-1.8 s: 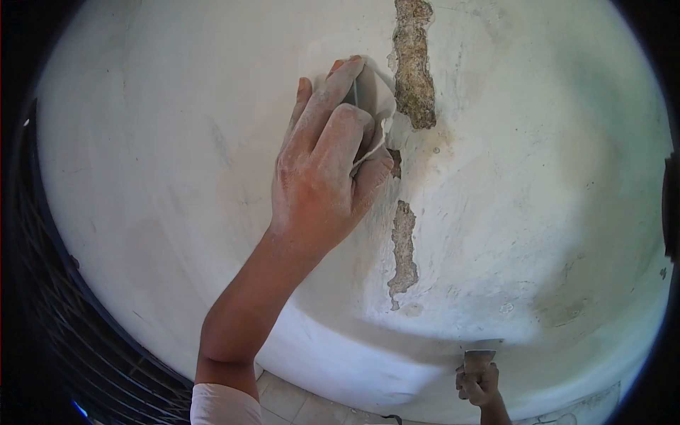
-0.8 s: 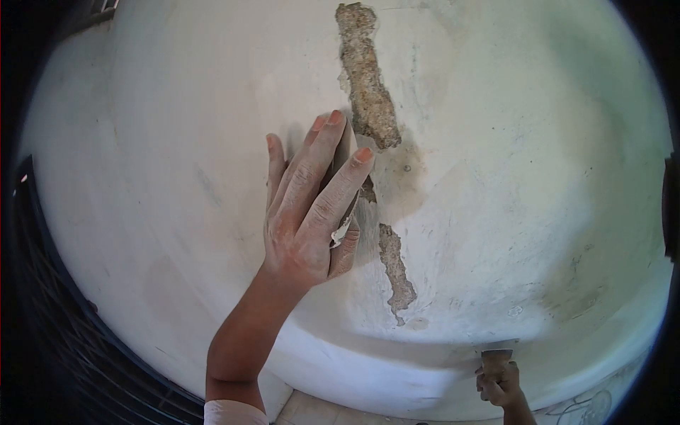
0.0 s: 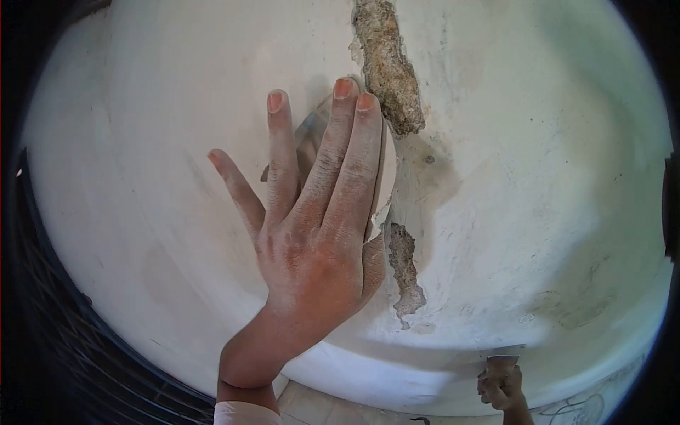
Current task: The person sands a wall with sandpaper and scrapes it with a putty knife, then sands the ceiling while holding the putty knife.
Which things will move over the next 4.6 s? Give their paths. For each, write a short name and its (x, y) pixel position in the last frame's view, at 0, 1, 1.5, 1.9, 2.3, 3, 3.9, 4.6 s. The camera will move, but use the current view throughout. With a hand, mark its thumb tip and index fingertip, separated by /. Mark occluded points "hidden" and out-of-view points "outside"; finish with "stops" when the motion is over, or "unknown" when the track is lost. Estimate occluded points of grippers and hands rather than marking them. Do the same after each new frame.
folded piece of sandpaper: (338, 157) (322, 158) (320, 154) (321, 82) (318, 129) (304, 101) (314, 133) (341, 165)
left hand: (357, 181)/(365, 107) (339, 179)/(353, 114) (341, 181)/(356, 110) (343, 126)/(349, 72) (346, 162)/(353, 89) (332, 142)/(324, 67) (351, 178)/(335, 91) (365, 206)/(372, 125)

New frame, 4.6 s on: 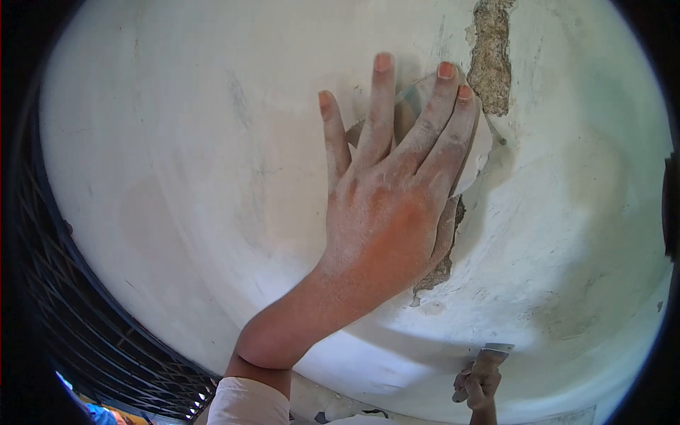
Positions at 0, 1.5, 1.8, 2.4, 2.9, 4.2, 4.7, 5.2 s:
folded piece of sandpaper: (430, 125) (418, 81) (394, 58) (408, 82) (402, 88) (407, 99) (400, 94) (402, 96)
metal putty knife: (491, 358) (484, 366) (483, 367) (479, 369) (475, 370) (473, 369) stops
left hand: (440, 169)/(469, 101) (442, 120)/(420, 28) (409, 93)/(422, 34) (416, 109)/(432, 35) (415, 110)/(413, 40) (417, 112)/(433, 62) (412, 104)/(426, 56) (399, 111)/(432, 61)

